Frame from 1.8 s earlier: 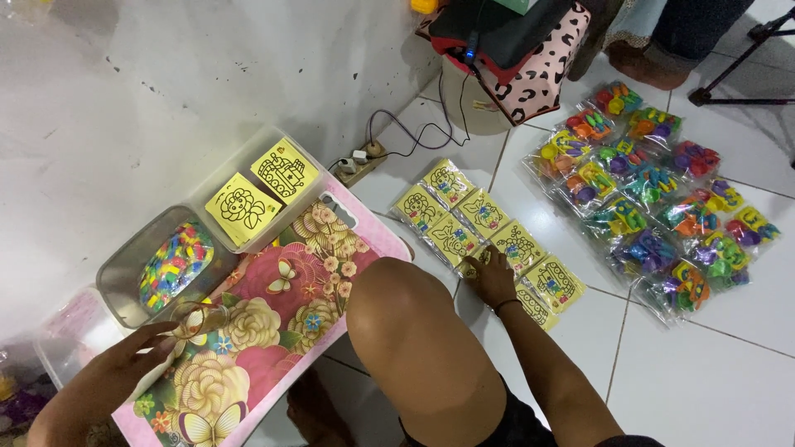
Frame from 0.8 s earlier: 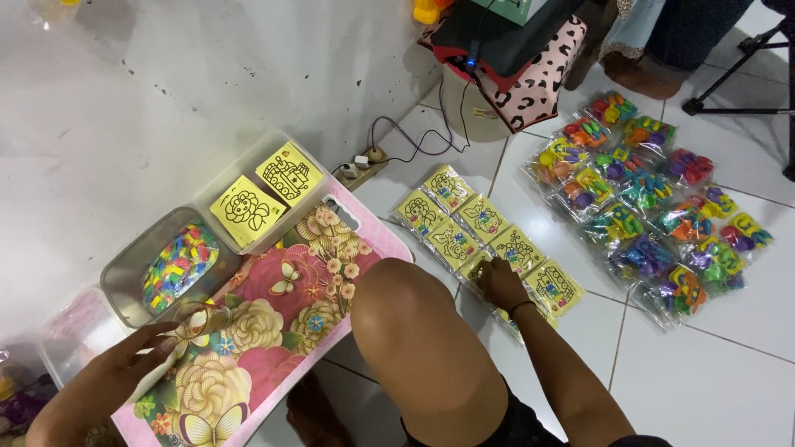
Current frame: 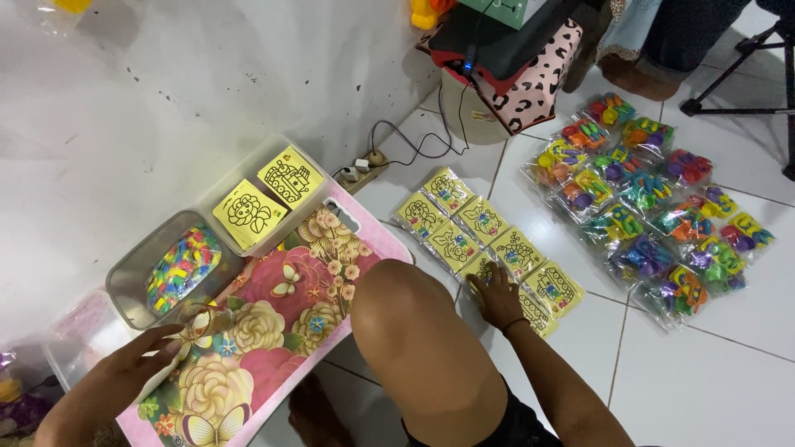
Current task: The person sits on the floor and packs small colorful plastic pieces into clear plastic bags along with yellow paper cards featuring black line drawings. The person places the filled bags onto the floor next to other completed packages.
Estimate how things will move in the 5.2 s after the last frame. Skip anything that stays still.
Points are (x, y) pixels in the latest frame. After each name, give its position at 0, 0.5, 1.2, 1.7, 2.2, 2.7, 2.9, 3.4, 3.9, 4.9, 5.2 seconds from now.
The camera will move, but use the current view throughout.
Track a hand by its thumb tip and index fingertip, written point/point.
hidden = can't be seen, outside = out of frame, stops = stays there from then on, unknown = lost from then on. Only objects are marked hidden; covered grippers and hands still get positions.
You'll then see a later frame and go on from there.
bagged yellow card with colorful pieces: (479, 269) (479, 272) (488, 288) (488, 288) hidden hidden hidden hidden hidden hidden hidden
clear plastic bag: hidden hidden hidden hidden hidden hidden hidden (120, 345) (85, 307) (163, 250) (131, 259)
left hand: (171, 345)/(180, 336) (170, 346)/(180, 334) (122, 357)/(145, 329) (104, 338)/(113, 336) (138, 340)/(135, 329) (170, 369)/(156, 338) (171, 366)/(158, 339) (119, 349)/(129, 343) (97, 329)/(114, 325) (139, 297)/(74, 268) (118, 295)/(134, 274)
right hand: (483, 299)/(471, 275) (485, 298)/(471, 276) (481, 232)/(478, 215) (378, 227)/(355, 199) (252, 295)/(253, 273) (308, 329)/(310, 319) (297, 333)/(299, 320) (294, 330)/(295, 309) (183, 291)/(217, 298) (176, 229)/(175, 223) (155, 252)/(160, 246)

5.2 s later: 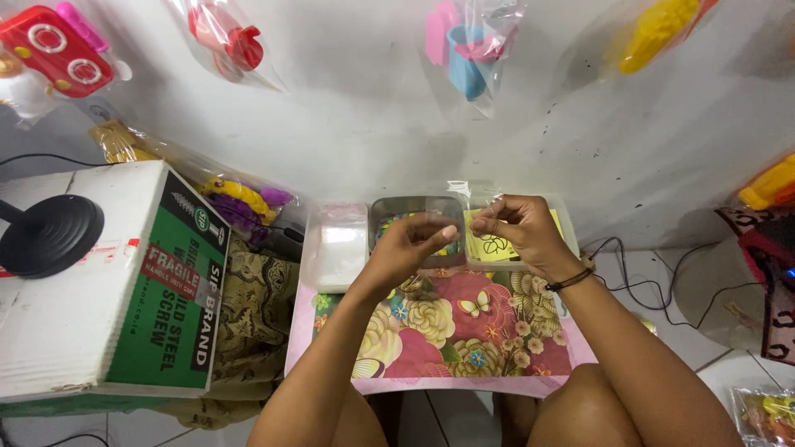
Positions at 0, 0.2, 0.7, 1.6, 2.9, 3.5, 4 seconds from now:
yellow card with tank drawing: (551, 226) (551, 226) (551, 226) (536, 213) (472, 193) (456, 219) (450, 228)
clear plastic bag: (462, 216) (454, 217) (426, 224) (432, 227) (420, 253) (420, 253) (427, 255)
left hand: (449, 233)/(451, 225) (447, 227)/(448, 235) (423, 228)/(412, 227) (421, 235)/(416, 235) (419, 243)/(413, 251) stops
right hand: (476, 222)/(478, 220) (472, 223)/(474, 222) (517, 216)/(516, 212) (562, 216)/(561, 212) (504, 198)/(509, 180) (485, 215)/(486, 183) (480, 221)/(476, 194)

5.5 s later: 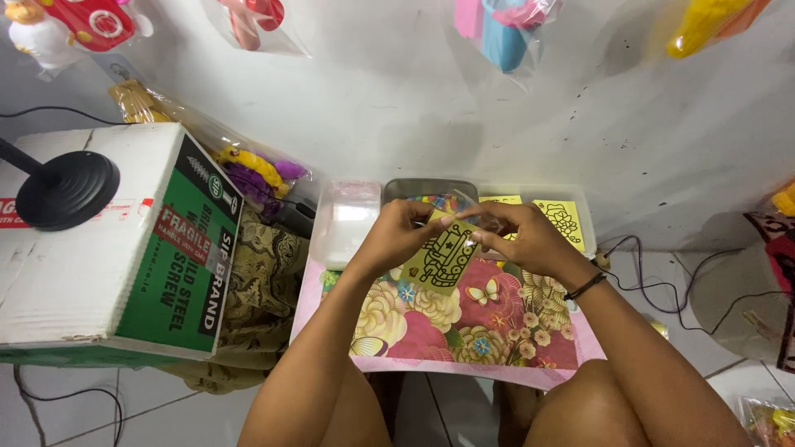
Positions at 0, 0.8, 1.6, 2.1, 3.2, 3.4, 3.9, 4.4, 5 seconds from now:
yellow card with tank drawing: (443, 252) (449, 251) (451, 235) (441, 222) (415, 204) stops
clear plastic bag: (446, 245) (453, 244) (458, 220) (448, 205) (424, 191) stops
left hand: (446, 223)/(441, 237) (440, 231)/(445, 227) (428, 220)/(431, 212) (434, 227)/(434, 205) (401, 215)/(403, 186) stops
right hand: (480, 235)/(463, 215) (488, 229)/(478, 224) (493, 214)/(518, 143) (479, 208)/(504, 152) (439, 278)/(411, 256) (437, 273)/(422, 267) (432, 272)/(426, 270) (443, 260)/(436, 258) (446, 289)/(449, 289)

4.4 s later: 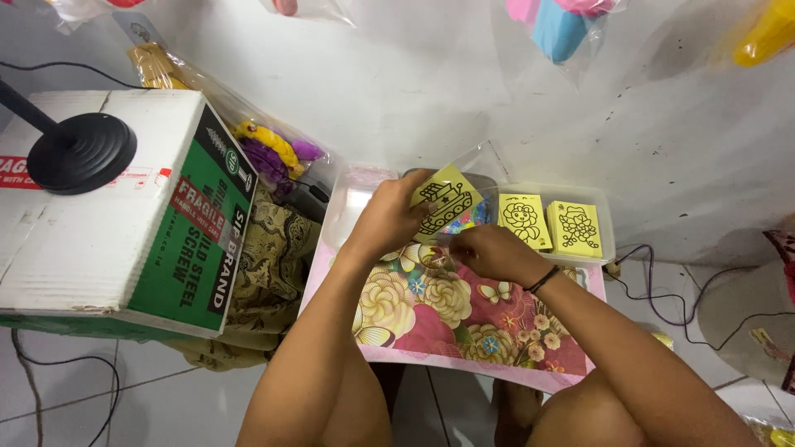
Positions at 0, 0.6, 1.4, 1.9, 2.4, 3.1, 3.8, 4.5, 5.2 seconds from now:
yellow card with tank drawing: (445, 200) (446, 201) (444, 203) (446, 202) (446, 207) (445, 256) (455, 267) stops
clear plastic bag: (457, 186) (458, 188) (457, 190) (459, 189) (457, 195) (461, 249) (473, 255) stops
left hand: (431, 211)/(438, 178) (431, 211)/(438, 179) (431, 213)/(437, 180) (430, 214)/(436, 183) (432, 218)/(439, 184) (435, 260)/(449, 235) (452, 258)/(466, 246) (461, 267)/(471, 250) (464, 261)/(466, 247)
right hand: (464, 255)/(456, 252) (462, 285)/(464, 285) (475, 288)/(475, 294) (463, 295)/(467, 297) (463, 299)/(467, 294) (522, 233)/(518, 220) (497, 255)/(495, 245) (499, 254)/(494, 242) (506, 247)/(504, 242)

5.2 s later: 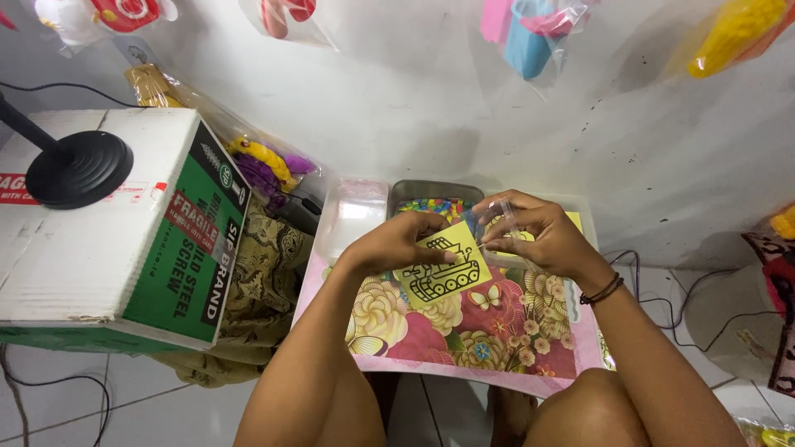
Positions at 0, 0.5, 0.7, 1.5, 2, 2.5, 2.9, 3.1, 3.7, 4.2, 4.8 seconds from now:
yellow card with tank drawing: (443, 266) (445, 267) (445, 271) (407, 191) (409, 196) (412, 200) (416, 204) (417, 206) (424, 228) (430, 247) (436, 258)
clear plastic bag: (458, 255) (459, 257) (458, 262) (410, 174) (417, 180) (421, 185) (425, 188) (426, 190) (437, 215) (444, 237) (454, 249)
small strip of colorful pieces: hidden hidden hidden hidden hidden hidden (466, 223) (469, 223) (516, 202) (505, 207) (463, 232)
left hand: (448, 262)/(451, 249) (452, 261)/(456, 245) (452, 263)/(457, 245) (407, 179)/(401, 173) (413, 190)/(402, 185) (414, 197)/(402, 190) (417, 201)/(404, 197) (419, 204)/(408, 196) (428, 232)/(426, 210) (434, 246)/(434, 226) (443, 254)/(439, 246)
right hand: (488, 248)/(486, 243) (475, 259)/(470, 254) (466, 267)/(460, 262) (481, 247)/(473, 228) (475, 249)/(460, 229) (476, 247)/(460, 235) (480, 243)/(465, 240) (481, 237)/(471, 229) (513, 202)/(503, 190) (512, 203)/(515, 173) (476, 228)/(481, 191)

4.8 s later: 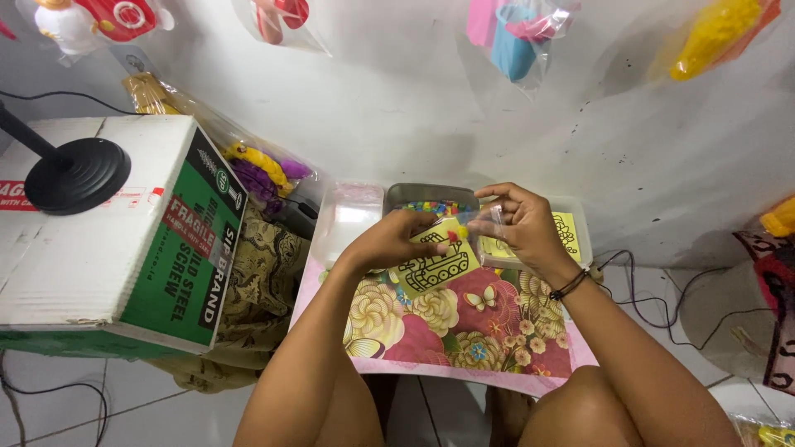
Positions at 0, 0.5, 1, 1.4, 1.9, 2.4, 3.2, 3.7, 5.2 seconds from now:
yellow card with tank drawing: (435, 258) (435, 266) (441, 259) (441, 258) (449, 264) (435, 211) (431, 212) (433, 213) (452, 237)
clear plastic bag: (452, 250) (451, 256) (457, 251) (455, 252) (461, 259) (436, 195) (432, 197) (435, 198) (452, 221)
small strip of colorful pieces: (461, 232) (447, 251) (443, 246) (447, 248) (443, 255) (424, 218) (419, 218) (421, 219) (440, 247)
left hand: (441, 255)/(438, 246) (440, 262)/(445, 247) (437, 256)/(442, 235) (439, 258)/(443, 235) (440, 260)/(443, 240) (431, 217)/(421, 189) (446, 223)/(418, 181) (449, 223)/(420, 184) (423, 196)/(432, 191)
right hand: (474, 228)/(479, 191) (459, 252)/(461, 238) (460, 238)/(464, 231) (461, 247)/(460, 236) (459, 247)/(458, 231) (470, 224)/(461, 219) (461, 241)/(455, 215) (450, 243)/(455, 208) (486, 220)/(511, 152)

